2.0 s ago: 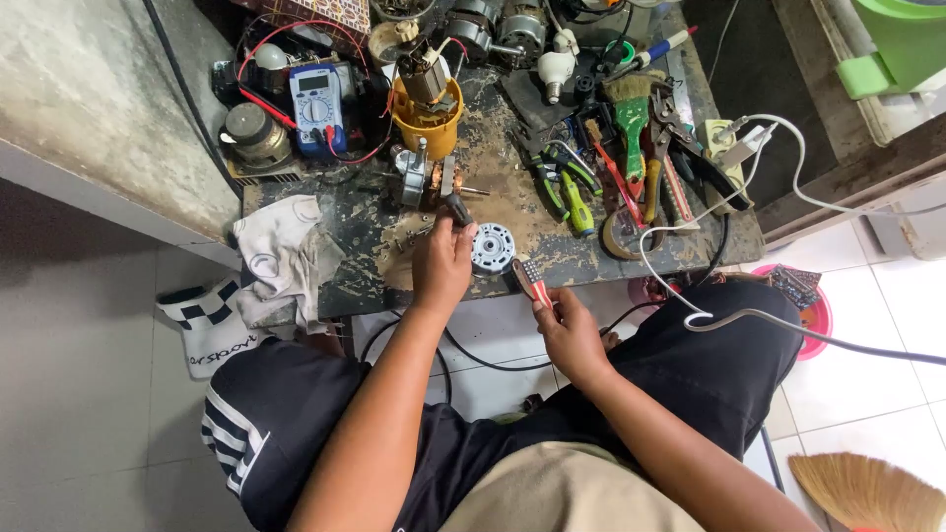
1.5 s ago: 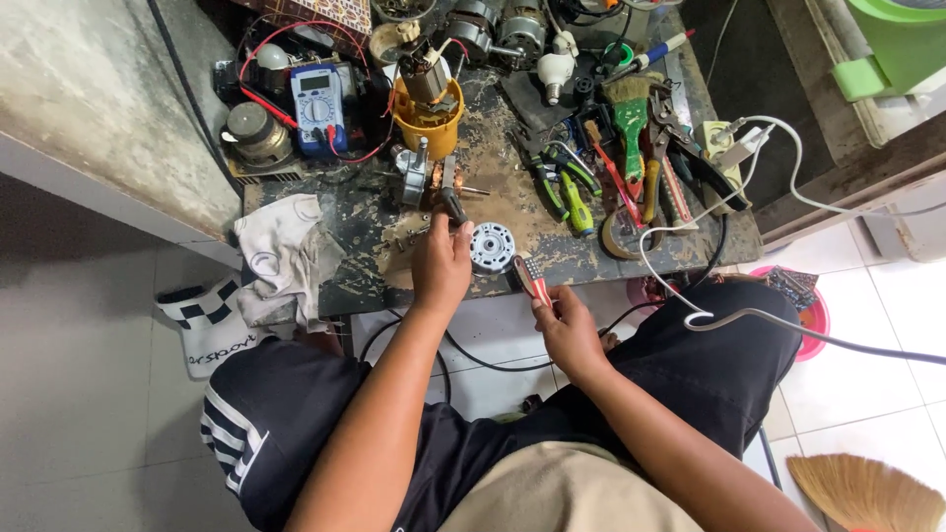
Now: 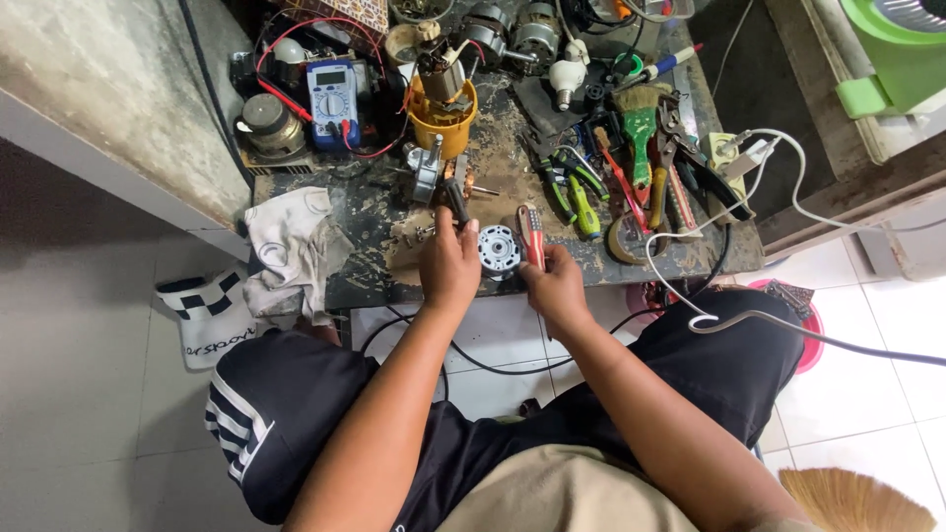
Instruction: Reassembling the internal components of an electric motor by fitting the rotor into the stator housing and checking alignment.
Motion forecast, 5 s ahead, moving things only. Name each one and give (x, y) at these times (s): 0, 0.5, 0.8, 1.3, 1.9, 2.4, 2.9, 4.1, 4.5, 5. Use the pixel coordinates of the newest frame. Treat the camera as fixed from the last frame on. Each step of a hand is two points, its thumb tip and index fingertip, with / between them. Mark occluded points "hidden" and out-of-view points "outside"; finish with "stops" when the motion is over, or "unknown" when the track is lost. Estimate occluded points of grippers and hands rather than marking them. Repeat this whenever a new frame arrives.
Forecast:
screwdriver with American flag handle: (534, 244) (555, 233) (548, 236) (554, 237) (556, 231) (550, 215) stops
black-handled screwdriver: (455, 204) (468, 204) (460, 198) (462, 207) (473, 204) (484, 208) (495, 216) stops
left hand: (472, 222)/(460, 217) (480, 220)/(469, 214) (474, 216)/(464, 206) (475, 220)/(465, 213) (480, 218)/(472, 210) (494, 220)/(488, 206) (507, 226)/(505, 216) (502, 228)/(504, 219) stops
right hand: (523, 266)/(531, 255) (545, 253)/(554, 241) (539, 259)/(546, 246) (544, 260)/(551, 247) (546, 253)/(553, 244) (542, 237)/(547, 227) stops

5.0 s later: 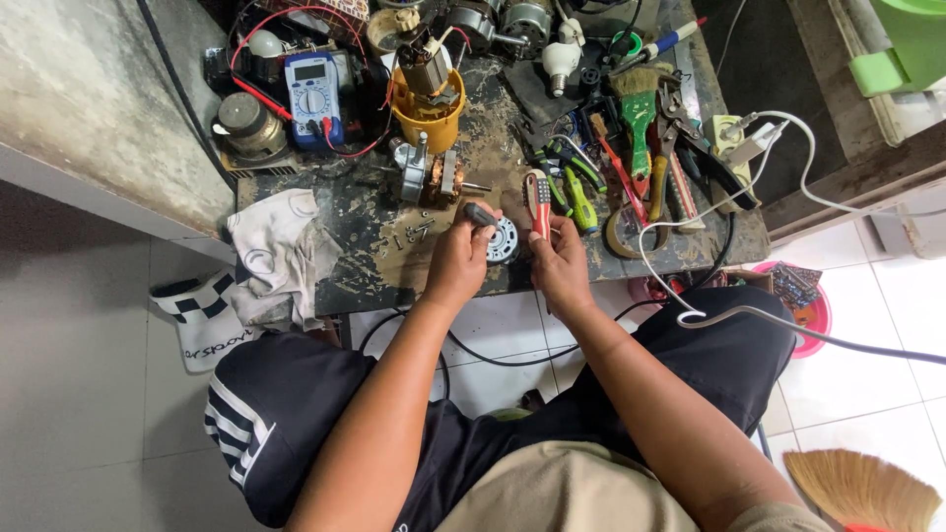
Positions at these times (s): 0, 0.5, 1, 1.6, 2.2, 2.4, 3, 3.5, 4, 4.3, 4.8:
screwdriver with American flag handle: (541, 213) (540, 210) (539, 213) (539, 213) (539, 212) (539, 212) (508, 214) (499, 219) (507, 225) stops
left hand: (490, 226)/(493, 214) (491, 227)/(497, 217) (491, 229)/(497, 217) (487, 227)/(491, 216) (490, 227)/(497, 218) (489, 227)/(496, 218) (488, 235)/(492, 222) (491, 237)/(487, 249) (493, 240)/(490, 251) (488, 235)/(485, 243) (490, 235)/(490, 235)
right hand: (532, 235)/(537, 222) (533, 233)/(538, 222) (532, 233)/(538, 222) (532, 235)/(536, 223) (533, 235)/(538, 222) (532, 235)/(537, 223) (526, 241)/(514, 210) (523, 245)/(512, 212) (527, 250)/(522, 216) stops

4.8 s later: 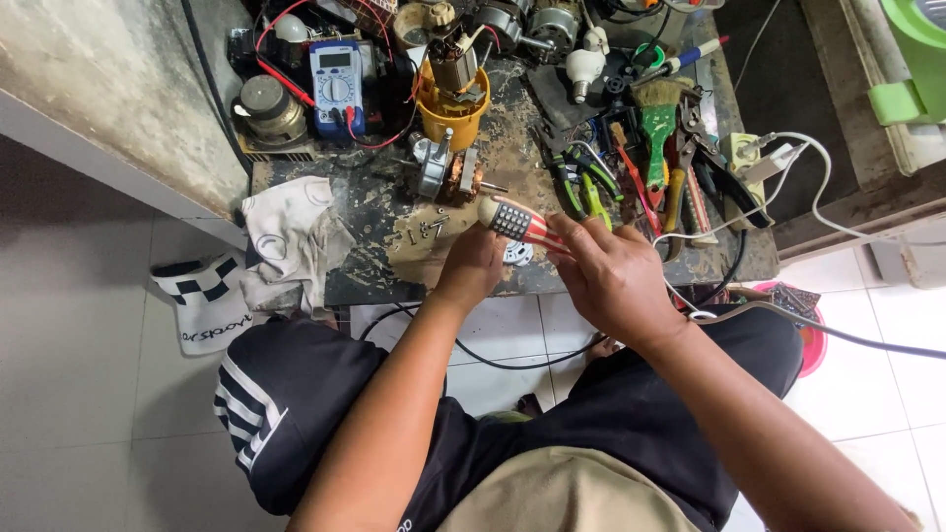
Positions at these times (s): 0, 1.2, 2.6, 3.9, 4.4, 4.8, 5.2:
screwdriver with American flag handle: (532, 228) (526, 233) (522, 229) (567, 233) (543, 202) (550, 214) (550, 214)
black-handled screwdriver: hidden hidden hidden (491, 215) (508, 224) (579, 224) (610, 185)
left hand: (508, 237)/(505, 237) (507, 238)/(496, 259) (507, 237)/(501, 241) (502, 222)/(502, 214) (518, 232)/(510, 218) (530, 256)/(534, 217) (504, 281)/(493, 243)
right hand: (555, 254)/(549, 220) (552, 254)/(546, 218) (548, 249)/(543, 215) (576, 267)/(585, 235) (535, 250)/(536, 222) (564, 229)/(574, 215) (613, 209)/(631, 201)

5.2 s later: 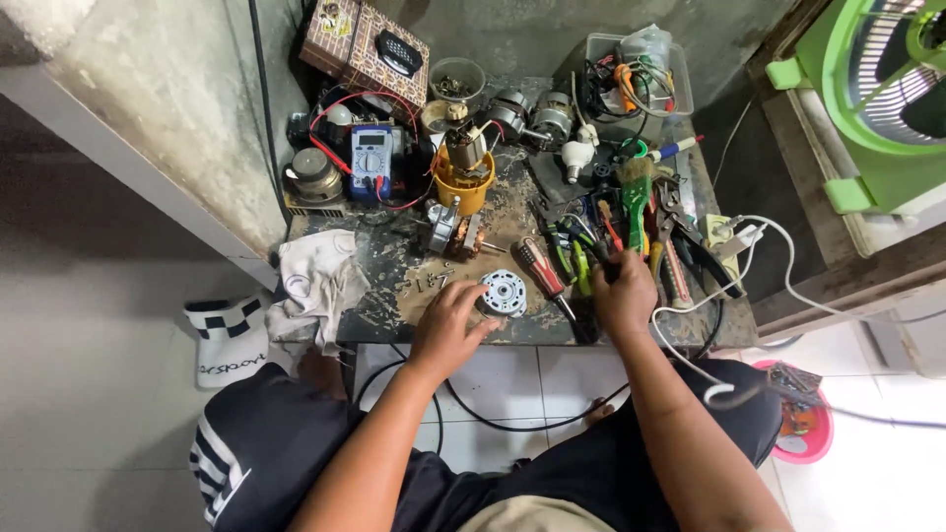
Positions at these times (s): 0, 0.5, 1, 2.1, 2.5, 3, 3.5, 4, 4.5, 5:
round silver motor end housing: (501, 293) (505, 294) (505, 294) (494, 289) (498, 288) (516, 276) (512, 281) (508, 282) stops
screwdriver with American flag handle: (544, 275) (539, 267) (604, 229) stops
left hand: (494, 323)/(486, 288) (458, 361)/(449, 333) (441, 382)/(435, 356) (465, 276)/(471, 263) (467, 262)/(481, 251) (451, 278)/(463, 262) (458, 283)/(466, 268) (461, 285)/(466, 268) (482, 295)/(483, 272) (484, 299)/(487, 271)
right hand: (597, 270)/(612, 263) (550, 293)/(565, 291) (603, 253)/(621, 252) (494, 314)/(503, 262) (497, 317)/(500, 261) (516, 300)/(526, 251) (510, 309)/(516, 255) (504, 311)/(512, 258) stops

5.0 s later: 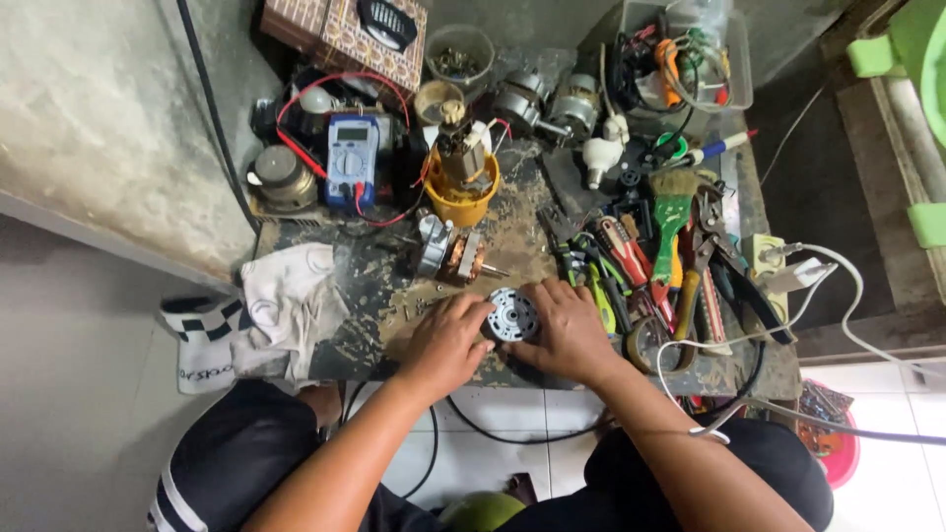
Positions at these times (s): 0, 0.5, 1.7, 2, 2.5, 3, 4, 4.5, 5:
round silver motor end housing: (511, 315) (509, 311) (513, 311) (513, 309) (505, 315) (506, 314) (495, 323) (490, 325) (499, 319)
left hand: (486, 343)/(491, 308) (484, 339)/(497, 296) (490, 349)/(502, 294) (487, 347)/(498, 291) (469, 338)/(487, 286) (496, 348)/(502, 284) (503, 352)/(493, 284) (461, 342)/(485, 290) (475, 335)/(491, 282)
right hand: (508, 351)/(521, 293) (508, 348)/(522, 290) (513, 346)/(525, 290) (511, 344)/(527, 288) (532, 346)/(522, 281) (558, 315)/(543, 268) (547, 331)/(535, 298) (498, 360)/(498, 289) (512, 353)/(508, 284)

